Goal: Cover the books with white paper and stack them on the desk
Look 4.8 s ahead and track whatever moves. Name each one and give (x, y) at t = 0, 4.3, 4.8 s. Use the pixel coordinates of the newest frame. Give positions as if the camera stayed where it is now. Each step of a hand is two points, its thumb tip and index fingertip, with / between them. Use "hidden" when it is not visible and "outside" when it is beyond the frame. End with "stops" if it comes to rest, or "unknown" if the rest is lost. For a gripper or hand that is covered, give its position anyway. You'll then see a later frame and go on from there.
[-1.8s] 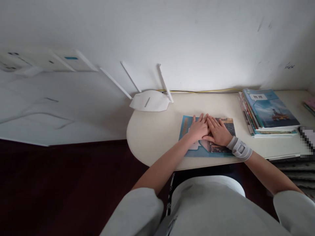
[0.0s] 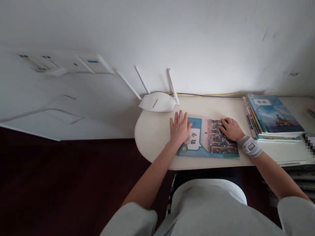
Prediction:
blue math textbook: (208, 138) (272, 111) (272, 111)
left hand: (191, 124)/(187, 115) (215, 155)/(217, 147) (216, 156)/(219, 149)

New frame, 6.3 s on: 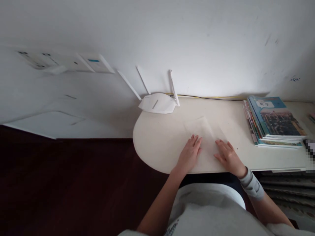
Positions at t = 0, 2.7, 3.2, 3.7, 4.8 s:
pink storybook: outside outside outside (204, 127) (178, 142)
left hand: (201, 148)/(202, 139) (208, 160)/(207, 148) (206, 159)/(205, 147) unknown

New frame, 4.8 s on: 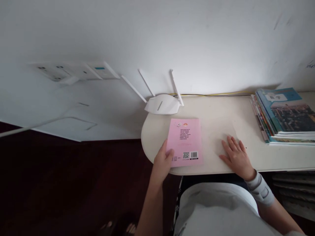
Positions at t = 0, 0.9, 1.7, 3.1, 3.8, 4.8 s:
translucent book cover sheet: (217, 141) (215, 140) (222, 137) (224, 140) (221, 140) (208, 142)
pink storybook: (185, 141) (184, 141) (195, 140) (196, 144) (199, 143) (203, 142)
left hand: (174, 150)/(170, 138) (171, 155)/(161, 143) (215, 152)/(219, 143) (218, 158)/(223, 148) (222, 156)/(227, 146) (172, 149)/(170, 138)
right hand: (221, 155)/(223, 142) (196, 173)/(197, 155) (227, 148)/(227, 139) (229, 148)/(230, 137) (229, 149)/(230, 138) (204, 148)/(200, 141)

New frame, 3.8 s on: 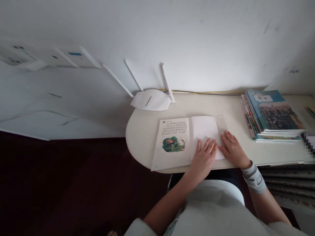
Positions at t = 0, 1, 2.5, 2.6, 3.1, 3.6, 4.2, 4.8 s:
translucent book cover sheet: (212, 138) (199, 139) (203, 139) (203, 139) (203, 139) (201, 140) (199, 142) (199, 142)
pink storybook: (190, 141) (194, 140) (199, 138) (200, 138) (199, 139) (201, 141) stops
left hand: (213, 153)/(217, 144) (161, 147)/(159, 136) (171, 134)/(181, 136) (172, 137)/(182, 138) (177, 158)/(182, 149) (174, 159)/(179, 142) (170, 156)/(177, 143) (175, 139)/(184, 130)
right hand: (220, 146)/(221, 136) (195, 146)/(191, 138) (201, 145)/(197, 135) (201, 145)/(197, 135) (201, 148)/(198, 135) (204, 149)/(200, 137) (204, 150)/(204, 137) (199, 139)/(202, 122)

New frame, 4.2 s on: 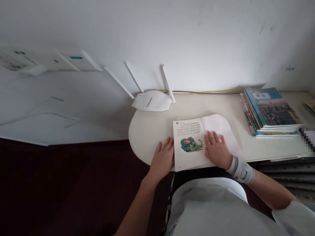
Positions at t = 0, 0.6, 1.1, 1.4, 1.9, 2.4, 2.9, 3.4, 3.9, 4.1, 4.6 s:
translucent book cover sheet: (201, 140) (200, 140) (197, 142) (201, 140) (202, 140) (203, 142) (209, 142) (209, 141) (209, 142) (211, 141) (211, 140)
pink storybook: (204, 141) (205, 140) (202, 143) (208, 140) (209, 140) (207, 136) (210, 131) (208, 132) (209, 132) stops
left hand: (173, 154)/(179, 141) (177, 138)/(185, 129) (178, 139)/(184, 129) (177, 137)/(184, 128) (178, 138)/(183, 128) (182, 152)/(183, 142) (202, 171)/(194, 155) (197, 175)/(194, 161) (195, 120)/(194, 117) (195, 124)/(193, 123) (194, 118)/(190, 122)
right hand: (206, 147)/(205, 135) (201, 137)/(203, 121) (199, 139)/(202, 124) (204, 135)/(206, 122) (211, 140)/(209, 130) (213, 135)/(206, 128) (197, 147)/(198, 129) (203, 145)/(201, 129) (229, 123)/(231, 116) (231, 126)/(230, 121) (229, 117)/(234, 124)

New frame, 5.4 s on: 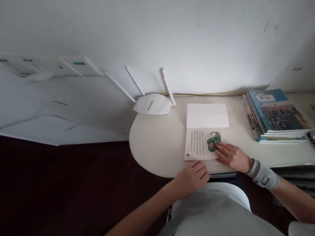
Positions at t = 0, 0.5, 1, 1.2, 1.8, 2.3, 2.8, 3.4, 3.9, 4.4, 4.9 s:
translucent book cover sheet: (209, 141) (206, 141) (199, 149) (197, 146) (198, 142) (220, 137) (217, 138) (218, 139) (221, 138) (213, 142) (209, 145)
pink storybook: (207, 130) (205, 131) (204, 142) (203, 142) (201, 142) (221, 137) (220, 137) (221, 138) (224, 136) (217, 141) (215, 143)
left hand: (206, 175)/(205, 177) (200, 180)/(199, 184) (171, 160)/(175, 160) (153, 148)/(155, 144) (172, 141)/(171, 133) (170, 143)/(165, 134) (202, 148)/(200, 137) (204, 150)/(203, 139) (215, 157)/(211, 141) (197, 151)/(199, 140) (182, 142)/(187, 138)
right hand: (219, 159)/(214, 152) (216, 160)/(213, 155) (217, 142)/(214, 134) (225, 126)/(225, 118) (224, 136)/(221, 132) (237, 130)/(236, 123) (202, 142)/(201, 131) (221, 137)/(224, 126) (234, 140)/(236, 130) (202, 143)/(197, 127) (190, 145)/(186, 130)

